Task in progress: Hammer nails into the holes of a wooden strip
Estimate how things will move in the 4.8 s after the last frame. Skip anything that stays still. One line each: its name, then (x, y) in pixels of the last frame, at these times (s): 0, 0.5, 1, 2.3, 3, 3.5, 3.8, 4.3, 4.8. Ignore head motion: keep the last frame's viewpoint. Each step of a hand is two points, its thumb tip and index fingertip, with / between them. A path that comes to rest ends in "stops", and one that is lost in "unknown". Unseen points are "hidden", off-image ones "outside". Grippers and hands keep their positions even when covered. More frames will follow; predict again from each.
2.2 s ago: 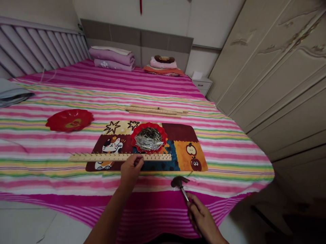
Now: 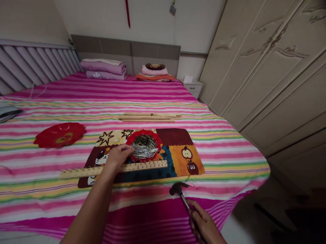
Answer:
claw hammer: (184, 201) (184, 200) (185, 201) (181, 201) (145, 178) (182, 202) stops
steel nail: (133, 148) (123, 152) (125, 166) (133, 168) (133, 166) hidden hidden hidden hidden
left hand: (135, 148)/(133, 151) (126, 155)/(124, 149) (127, 168)/(124, 164) (133, 169)/(133, 169) (132, 170)/(134, 173) (128, 165)/(129, 164) (132, 151)/(131, 154) (134, 150)/(134, 153) (125, 166)/(124, 166)
right hand: (188, 206)/(184, 200) (188, 206)/(185, 201) (188, 206)/(185, 200) (185, 208)/(182, 201) (149, 184)/(143, 174) (185, 208)/(181, 199) stops

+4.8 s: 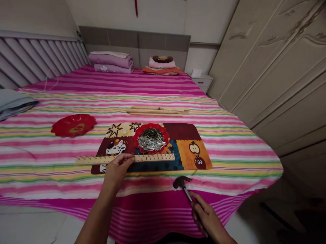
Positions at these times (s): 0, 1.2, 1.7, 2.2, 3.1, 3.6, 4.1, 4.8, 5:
claw hammer: (187, 194) (181, 190) (147, 167) (164, 177) (188, 192) (189, 193) (189, 193) (181, 192) (161, 177)
steel nail: hidden hidden hidden hidden (141, 138) (127, 156) (132, 158) stops
left hand: (135, 157)/(133, 156) (137, 161)/(138, 161) (136, 161)/(138, 161) (135, 159)/(136, 158) (141, 138)/(140, 141) (128, 157)/(126, 157) (132, 158)/(131, 158) (133, 161)/(134, 160) (133, 161)/(134, 160)
right hand: (192, 199)/(188, 192) (184, 197)/(179, 186) (153, 174)/(145, 164) unknown

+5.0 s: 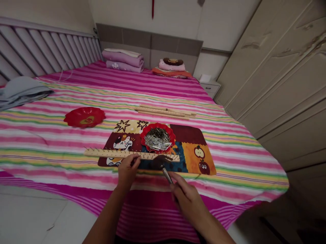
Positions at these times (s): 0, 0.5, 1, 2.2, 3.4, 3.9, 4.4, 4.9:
claw hammer: (167, 176) (158, 169) hidden (192, 195) (179, 191) (147, 161) (187, 188) (201, 200)
wooden strip studded with nails: (132, 155) (132, 155) (132, 155) (132, 155) (132, 155) (132, 155) (132, 155) (145, 156)
steel nail: hidden hidden hidden (133, 139) (136, 155) (135, 156) hidden hidden
left hand: (139, 158)/(139, 157) (139, 158)/(140, 157) (143, 142)/(144, 142) (134, 140)/(132, 140) (135, 157)/(136, 156) (134, 158)/(136, 156) (113, 156)/(112, 155) (102, 156)/(103, 155)
right hand: (171, 184)/(165, 174) (163, 177)/(157, 168) unknown

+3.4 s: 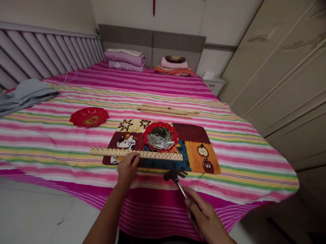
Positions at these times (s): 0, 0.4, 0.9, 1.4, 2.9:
claw hammer: (182, 190) (150, 160) (190, 187) (204, 200) (204, 198)
wooden strip studded with nails: (137, 154) (137, 154) (135, 154) (148, 155) (173, 158)
left hand: (138, 156)/(139, 155) (137, 157)/(139, 155) (117, 155)/(116, 154) (106, 155)/(107, 154) (155, 144)/(156, 145)
right hand: (186, 197)/(179, 187) (153, 166)/(146, 157) (196, 198)/(191, 186) (208, 207)/(201, 198) (208, 203)/(203, 195)

